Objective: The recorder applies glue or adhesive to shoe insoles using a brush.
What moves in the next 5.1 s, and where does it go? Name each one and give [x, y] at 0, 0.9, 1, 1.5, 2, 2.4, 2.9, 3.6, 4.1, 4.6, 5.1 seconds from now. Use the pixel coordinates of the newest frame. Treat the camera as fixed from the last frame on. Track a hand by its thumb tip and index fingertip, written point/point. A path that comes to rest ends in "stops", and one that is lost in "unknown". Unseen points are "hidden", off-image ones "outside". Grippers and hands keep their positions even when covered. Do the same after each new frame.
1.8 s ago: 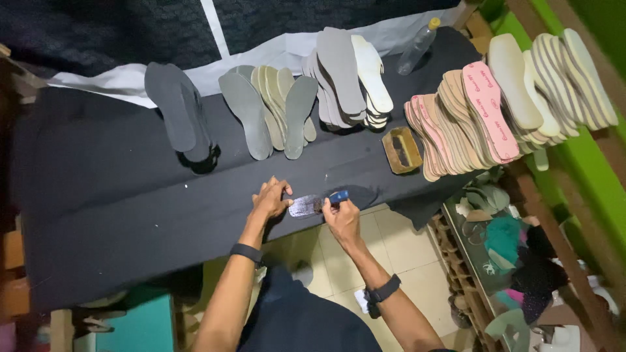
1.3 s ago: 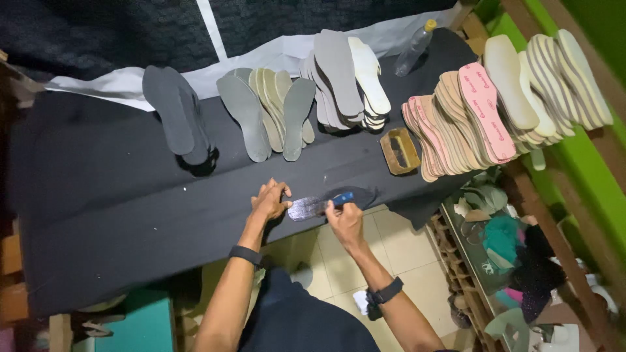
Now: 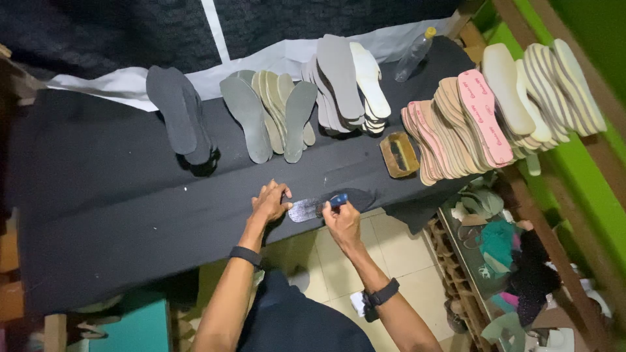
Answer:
blue-handled glue brush: [335, 201] [317, 207] [323, 206] [330, 201] [356, 196] [341, 200] [370, 198] [388, 192] [402, 199] [422, 151] [395, 134]
black insole: [331, 204] [332, 204] [334, 203] [331, 204] [331, 203] [332, 204] [329, 206] [330, 208] [330, 207] [330, 201] [334, 186]
left hand: [292, 207]/[288, 197] [292, 207]/[288, 197] [292, 207]/[287, 197] [291, 207]/[286, 197] [292, 207]/[287, 197] [292, 208]/[286, 198] [299, 225]/[292, 209] [299, 228]/[293, 206] [300, 228]/[293, 207] [309, 221]/[295, 193] [328, 204]/[322, 171]
right hand: [325, 204]/[330, 204] [312, 209]/[317, 208] [315, 208]/[320, 207] [320, 205]/[323, 204] [345, 198]/[351, 203] [333, 202]/[339, 204] [360, 196]/[365, 197] [380, 191]/[385, 197] [394, 198]/[398, 203] [413, 149]/[419, 150] [392, 142]/[403, 134]

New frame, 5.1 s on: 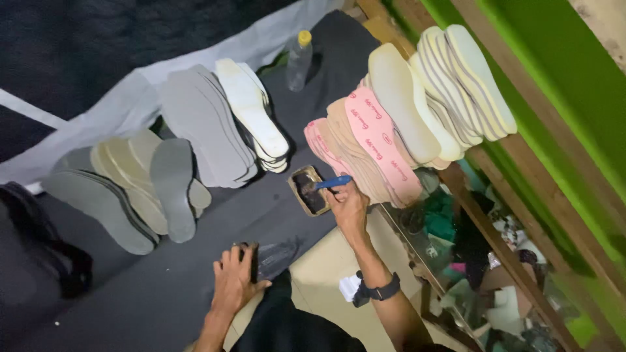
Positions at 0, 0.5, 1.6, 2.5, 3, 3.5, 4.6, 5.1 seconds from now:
black insole: [271, 260] [269, 256] outside outside outside outside outside outside
left hand: [268, 287]/[253, 245] [264, 280]/[248, 244] outside outside outside outside outside outside
right hand: [327, 192]/[339, 178] [350, 223]/[361, 210] outside outside outside outside outside outside

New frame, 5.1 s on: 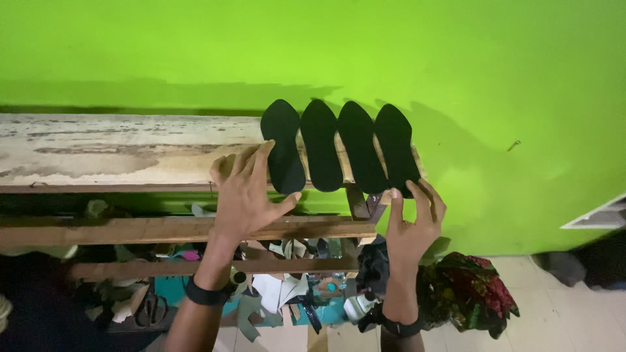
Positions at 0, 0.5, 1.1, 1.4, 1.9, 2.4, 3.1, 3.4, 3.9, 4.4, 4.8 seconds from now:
left hand: [295, 195]/[268, 143] [275, 258]/[247, 213] outside outside outside unknown
right hand: [396, 193]/[409, 183] [370, 245]/[382, 235] [211, 339]/[214, 337] outside outside outside unknown

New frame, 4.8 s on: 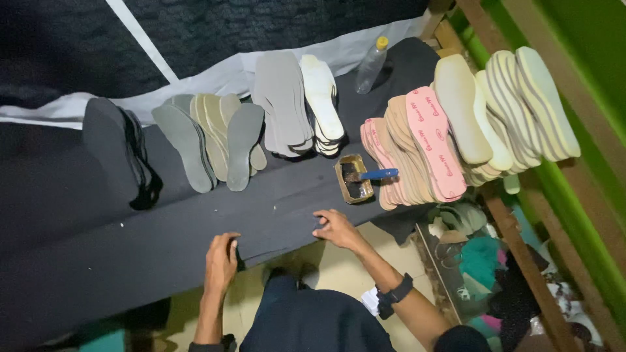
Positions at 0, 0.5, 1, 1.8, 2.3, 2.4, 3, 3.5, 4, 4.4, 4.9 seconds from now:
blue-handled glue brush: [374, 175] [374, 175] [369, 170] [384, 175] [388, 173] [388, 177] [291, 227] [280, 228] [308, 212] [299, 215] [298, 215]
black insole: [281, 238] [282, 238] [280, 239] [280, 238] [279, 237] [279, 237] [270, 244] stops
left hand: [234, 243]/[237, 234] [256, 261]/[239, 238] [254, 264]/[239, 238] [255, 261]/[241, 235] [254, 262]/[241, 236] [253, 262]/[239, 236] [242, 265]/[230, 242] stops
right hand: [315, 236]/[315, 216] [371, 194]/[375, 195] [364, 176]/[374, 170] [380, 179]/[385, 174] [383, 176]/[384, 174] [383, 178]/[385, 174] [273, 234]/[278, 228] [259, 235]/[266, 230] [289, 218]/[297, 219] [281, 221]/[288, 222] [279, 221]/[286, 220]

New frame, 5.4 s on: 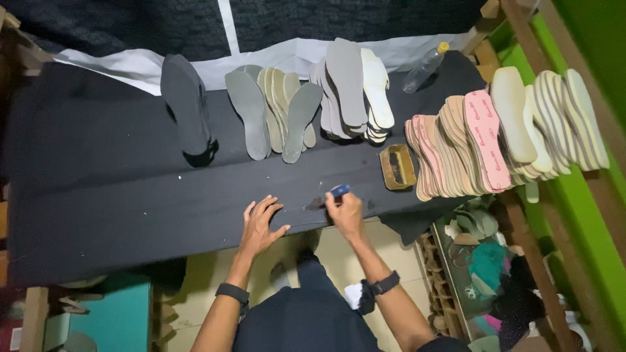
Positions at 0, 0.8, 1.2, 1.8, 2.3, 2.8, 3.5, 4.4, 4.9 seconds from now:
blue-handled glue brush: [334, 194] [358, 183] [366, 185] [375, 188] [376, 189] [379, 189] [369, 192] [351, 198] [337, 202]
right hand: [328, 193]/[333, 193] [350, 183]/[356, 186] [357, 185]/[363, 190] [367, 188]/[374, 193] [368, 187]/[375, 192] [371, 187]/[377, 193] [362, 189]/[366, 191] [345, 196]/[350, 198] [326, 203]/[330, 202]

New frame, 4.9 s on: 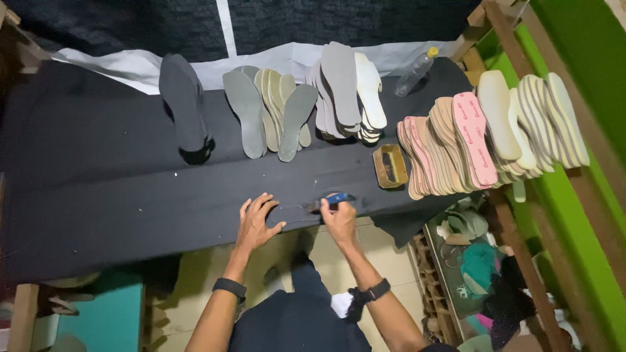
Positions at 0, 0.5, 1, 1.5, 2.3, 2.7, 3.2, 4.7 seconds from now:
blue-handled glue brush: [333, 199] [328, 199] [325, 201] [339, 202] [349, 201] [322, 206] [321, 206] [369, 200]
right hand: [322, 201]/[326, 200] [319, 199]/[323, 199] [321, 200]/[325, 199] [334, 199]/[337, 200] [340, 201]/[344, 204] [315, 206]/[320, 205] [316, 207]/[321, 206] [361, 198]/[366, 199]

